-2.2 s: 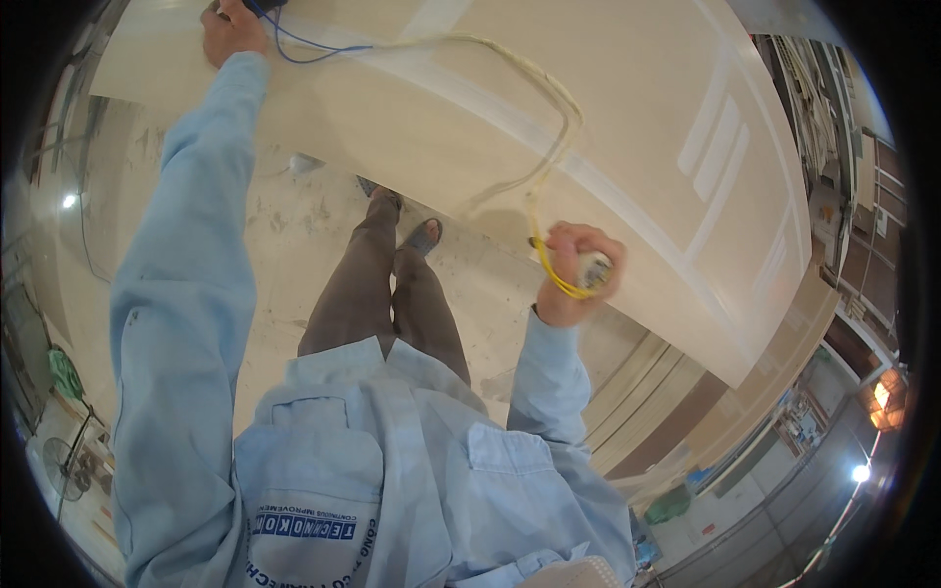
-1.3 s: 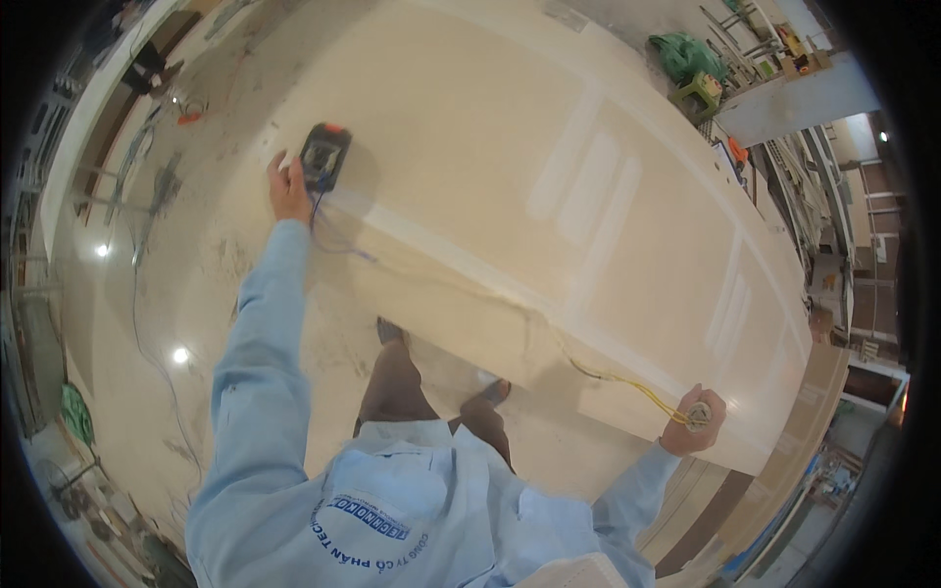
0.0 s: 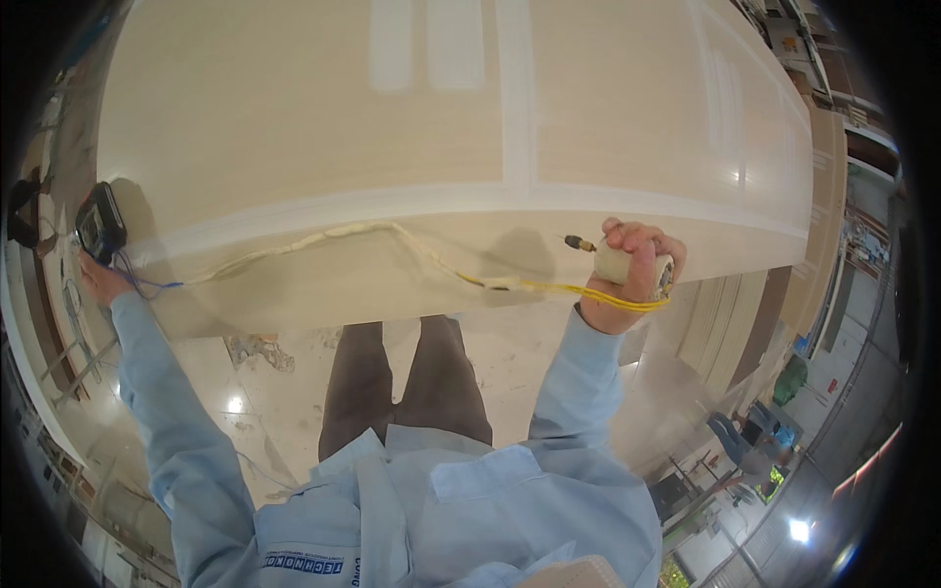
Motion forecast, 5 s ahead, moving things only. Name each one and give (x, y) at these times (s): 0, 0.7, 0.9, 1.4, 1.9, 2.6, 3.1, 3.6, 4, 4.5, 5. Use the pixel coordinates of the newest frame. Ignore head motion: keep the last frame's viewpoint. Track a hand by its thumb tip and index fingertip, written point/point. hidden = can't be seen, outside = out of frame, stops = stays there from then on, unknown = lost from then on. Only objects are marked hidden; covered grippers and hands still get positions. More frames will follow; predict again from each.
black battery pack with red button: (100, 222) (103, 277) (105, 275) (108, 270) (104, 287) (111, 285) (106, 283) (121, 280) stops
cream rotary tool with taped cable: (629, 266) (575, 202) (564, 195) (562, 211) (561, 202) (672, 293) (576, 206) (559, 181) (531, 196) (468, 175) (482, 187)
left hand: (83, 256)/(89, 250) (97, 315)/(103, 310) (97, 312)/(99, 307) (98, 307)/(106, 303) (102, 319)/(110, 316) (107, 312)/(112, 307) (107, 319)/(110, 327) (112, 318)/(107, 313) (111, 321)/(117, 309) (112, 319)/(111, 314) (112, 322)/(113, 321)
right hand: (639, 243)/(652, 246) (557, 172)/(581, 173) (542, 165)/(570, 166) (542, 183)/(568, 183) (543, 173)/(568, 173) (678, 265)/(690, 273) (554, 175)/(580, 176) (523, 154)/(556, 150) (498, 170)/(529, 165) (435, 157)/(463, 147) (447, 164)/(476, 157)

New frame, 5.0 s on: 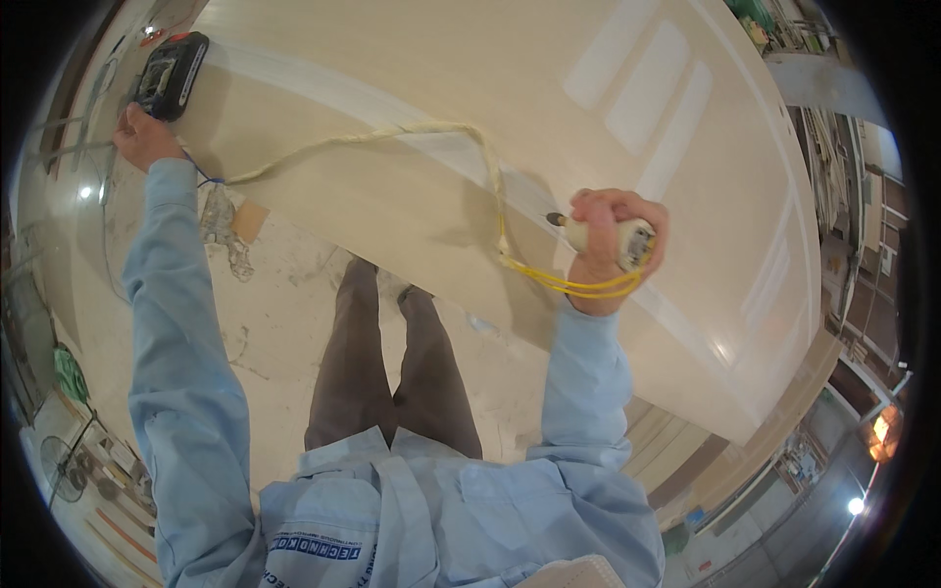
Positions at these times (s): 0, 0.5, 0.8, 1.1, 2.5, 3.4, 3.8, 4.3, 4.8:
black battery pack with red button: (171, 76) (149, 105) (167, 232) (151, 343) (294, 315) (288, 312) (288, 313) (289, 309) (293, 307)
cream rotary tool with taped cable: (613, 240) (585, 192) (607, 215) (583, 213) (482, 144) (441, 83) (426, 65) (384, 43) (356, 51)
left hand: (131, 106)/(131, 109) (116, 150)/(126, 140) (145, 280)/(160, 252) (141, 380)/(148, 349) (280, 356)/(299, 318) (275, 352)/(294, 313) stops
right hand: (599, 200)/(625, 212) (570, 163)/(597, 172) (595, 175)/(624, 185) (567, 173)/(601, 181) (440, 114)/(481, 107) (400, 59)/(437, 51) (381, 40)/(418, 32) (345, 34)/(375, 19) (319, 40)/(349, 23)

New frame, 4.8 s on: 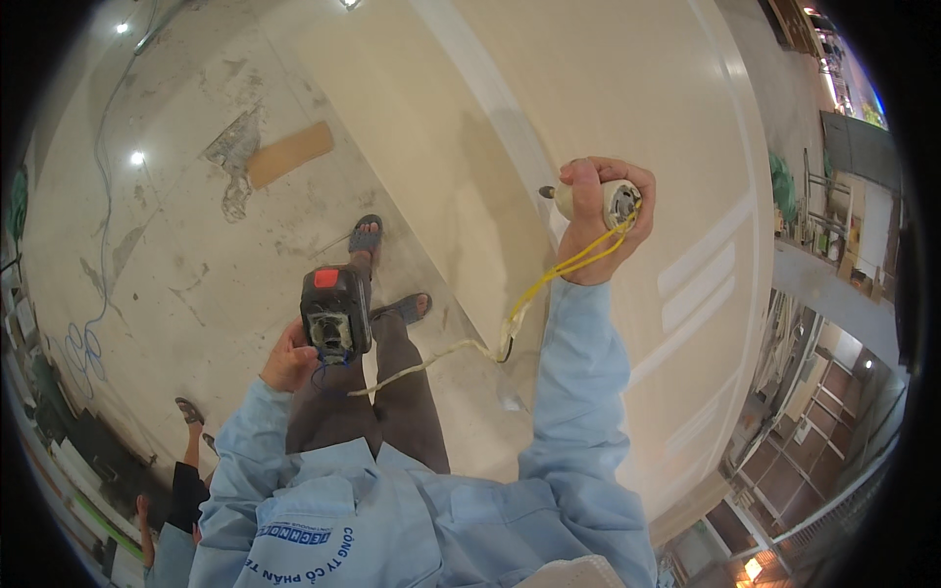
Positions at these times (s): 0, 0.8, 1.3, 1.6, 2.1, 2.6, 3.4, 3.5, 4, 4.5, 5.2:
black battery pack with red button: (335, 312) (337, 314) (336, 314) (336, 314) (336, 312) (336, 311) (329, 281) (329, 285) (330, 297) stops
cream rotary tool with taped cable: (600, 201) (628, 192) (606, 159) (622, 161) (609, 145) (571, 123) (559, 119) (566, 128) (587, 113) (543, 81) (541, 62)
left hand: (313, 351)/(330, 310) (315, 354)/(334, 312) (314, 356)/(336, 311) (315, 355)/(335, 309) (312, 354)/(337, 309) (313, 351)/(335, 307) (303, 324)/(331, 281) (302, 324)/(329, 281) (306, 340)/(331, 292) (309, 345)/(332, 296) (312, 345)/(334, 295)
right hand: (580, 163)/(607, 172) (610, 149)/(634, 160) (575, 121)/(601, 129) (603, 119)/(624, 129) (584, 105)/(608, 114) (545, 87)/(575, 92) (535, 89)/(562, 93) (543, 91)/(570, 95) (555, 73)/(579, 79) (513, 51)/(540, 54) (501, 33)/(526, 33)

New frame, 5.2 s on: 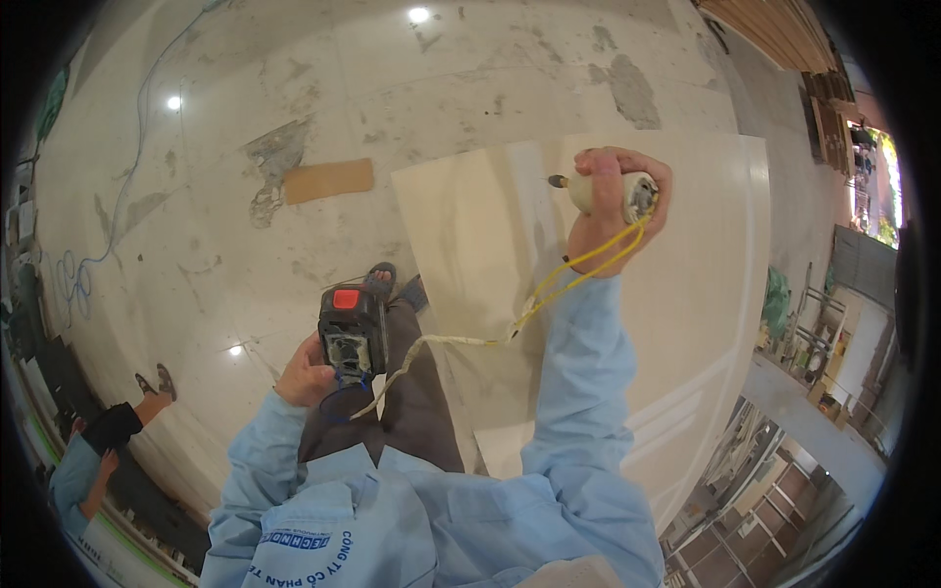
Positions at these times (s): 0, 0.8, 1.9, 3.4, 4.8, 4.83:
black battery pack with red button: (353, 331) (354, 330) (332, 300) (717, 134) stops
cream rotary tool with taped cable: (615, 196) (621, 194) (664, 296) (783, 300) (762, 316) (762, 315)
left hand: (329, 372)/(354, 325) (332, 371)/(356, 324) (299, 342)/(326, 289) (721, 130)/(708, 98) stops
right hand: (591, 157)/(611, 163) (599, 155)/(621, 159) (655, 260)/(675, 274) (789, 282)/(788, 292) (771, 300)/(768, 310) (770, 298)/(767, 309)

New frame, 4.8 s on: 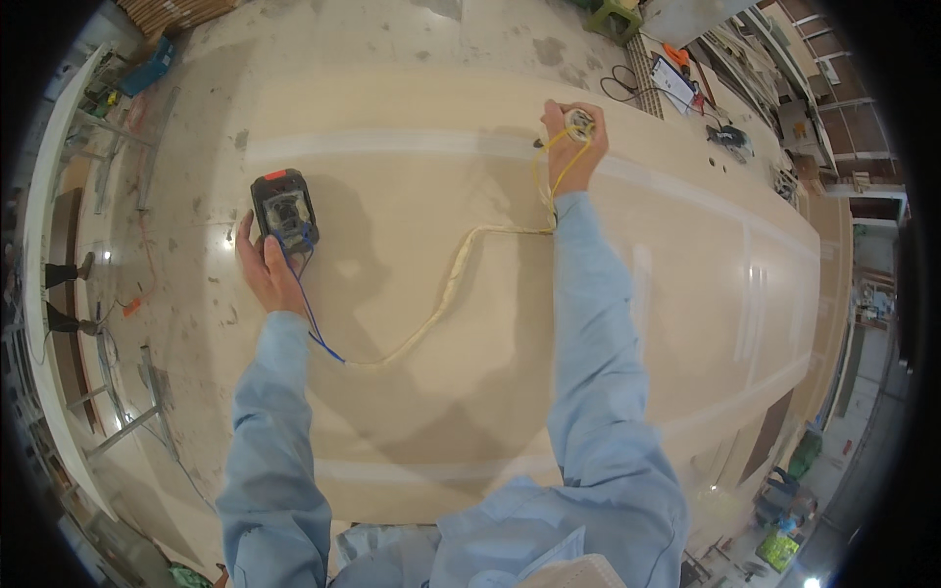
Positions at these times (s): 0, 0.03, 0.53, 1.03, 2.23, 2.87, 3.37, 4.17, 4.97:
black battery pack with red button: (284, 212) (285, 211) (284, 210) (286, 207) (238, 419) (234, 412) (232, 411) (230, 410) (225, 402)
cream rotary tool with taped cable: (575, 126) (574, 126) (602, 162) (587, 212) (599, 312) (581, 363) (583, 401) (557, 441) (556, 459)
left hand: (268, 232)/(250, 212) (268, 233)/(251, 212) (268, 230)/(251, 211) (271, 225)/(253, 208) (221, 447)/(238, 438) (222, 442)/(234, 427) (222, 440)/(233, 427) (220, 439)/(231, 425) (217, 429)/(229, 416)
right hand: (553, 101)/(570, 108) (551, 102)/(568, 109) (572, 136)/(590, 142) (560, 183)/(577, 188) (573, 281)/(589, 285) (560, 342)/(580, 343) (561, 380)/(579, 380) (544, 424)/(561, 425) (538, 448)/(555, 447)

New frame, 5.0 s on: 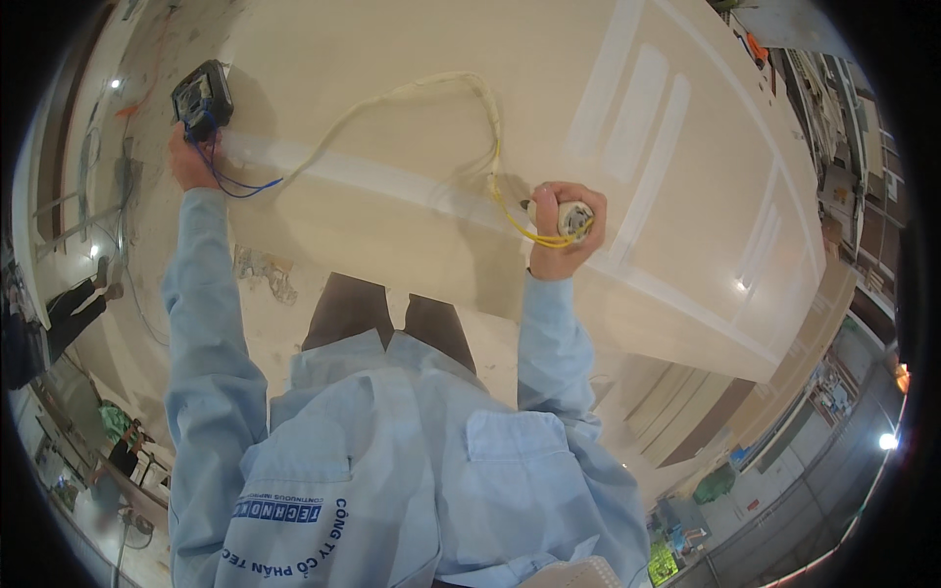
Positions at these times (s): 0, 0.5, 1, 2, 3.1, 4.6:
black battery pack with red button: (201, 100) (206, 94) (210, 87) (221, 87) (236, 147) (239, 166)
cream rotary tool with taped cable: (563, 218) (572, 267) (546, 304) (546, 341) outside outside
left hand: (178, 126)/(196, 121) (181, 116)/(201, 112) (188, 108)/(208, 103) (200, 105)/(219, 99) (217, 176)/(222, 151) (215, 195)/(222, 176)
right hand: (545, 194)/(567, 199) (553, 237)/(574, 245) (533, 274)/(551, 281) (522, 313)/(541, 319) unknown

